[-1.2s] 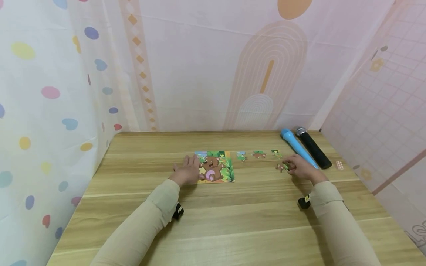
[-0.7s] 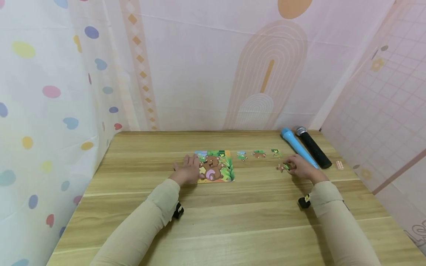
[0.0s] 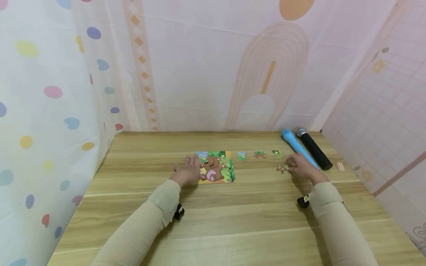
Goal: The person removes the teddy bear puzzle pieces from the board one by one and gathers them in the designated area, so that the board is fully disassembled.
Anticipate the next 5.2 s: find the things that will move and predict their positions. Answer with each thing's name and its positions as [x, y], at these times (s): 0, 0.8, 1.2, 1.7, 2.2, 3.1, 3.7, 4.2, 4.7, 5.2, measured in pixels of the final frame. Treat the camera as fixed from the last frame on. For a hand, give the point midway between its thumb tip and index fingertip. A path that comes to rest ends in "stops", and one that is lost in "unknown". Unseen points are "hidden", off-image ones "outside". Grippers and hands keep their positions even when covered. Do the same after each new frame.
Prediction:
right hand: [276, 165] [215, 163] [207, 166] [206, 166] [207, 164] [204, 164] [206, 163] stops

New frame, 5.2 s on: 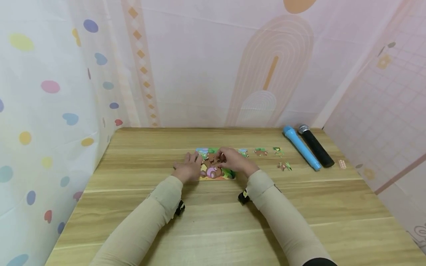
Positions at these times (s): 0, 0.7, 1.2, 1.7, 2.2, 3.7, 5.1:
brown bear face puzzle piece: [217, 159] [226, 156] [240, 155] [252, 157] [261, 159] hidden [266, 165]
right hand: [207, 162] [217, 156] [231, 156] [244, 158] [254, 161] [238, 157] [196, 162]

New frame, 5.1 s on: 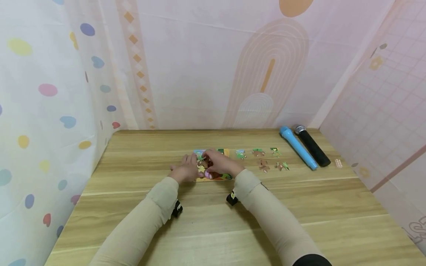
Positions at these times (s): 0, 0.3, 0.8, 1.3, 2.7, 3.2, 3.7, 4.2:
brown and cream puzzle piece: [202, 162] [203, 162] [203, 162] [205, 161] [235, 163] [241, 164] [244, 166] [245, 166]
right hand: [194, 163] [194, 162] [194, 162] [200, 158] [227, 162] [232, 163] [235, 165] [236, 165]

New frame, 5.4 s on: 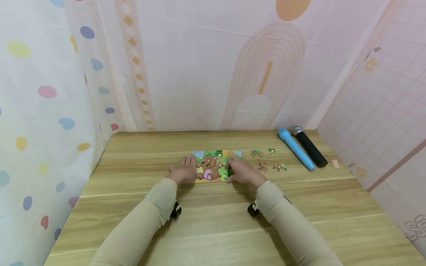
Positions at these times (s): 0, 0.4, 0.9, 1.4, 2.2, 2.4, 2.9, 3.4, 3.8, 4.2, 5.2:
green leafy corner puzzle piece: [224, 174] [224, 174] [224, 173] [224, 172] [226, 172] [228, 172] [240, 172] [260, 172] [273, 174] [283, 177] [288, 181]
right hand: [216, 174] [216, 172] [215, 172] [216, 171] [219, 171] [221, 171] [232, 172] [252, 171] [265, 173] [275, 177] [278, 177]

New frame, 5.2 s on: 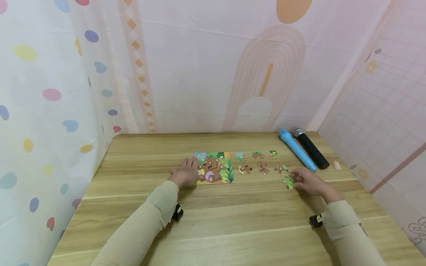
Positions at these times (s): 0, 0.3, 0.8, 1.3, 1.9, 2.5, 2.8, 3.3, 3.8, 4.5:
pink and brown puzzle piece: [212, 177] [212, 177] [212, 177] [212, 177] [212, 177] [212, 176] [212, 176] [212, 176] [214, 175] [241, 172]
right hand: [279, 179] [269, 166] [227, 165] [208, 175] [206, 175] [206, 177] [206, 178] [205, 177] [207, 176] [232, 174]

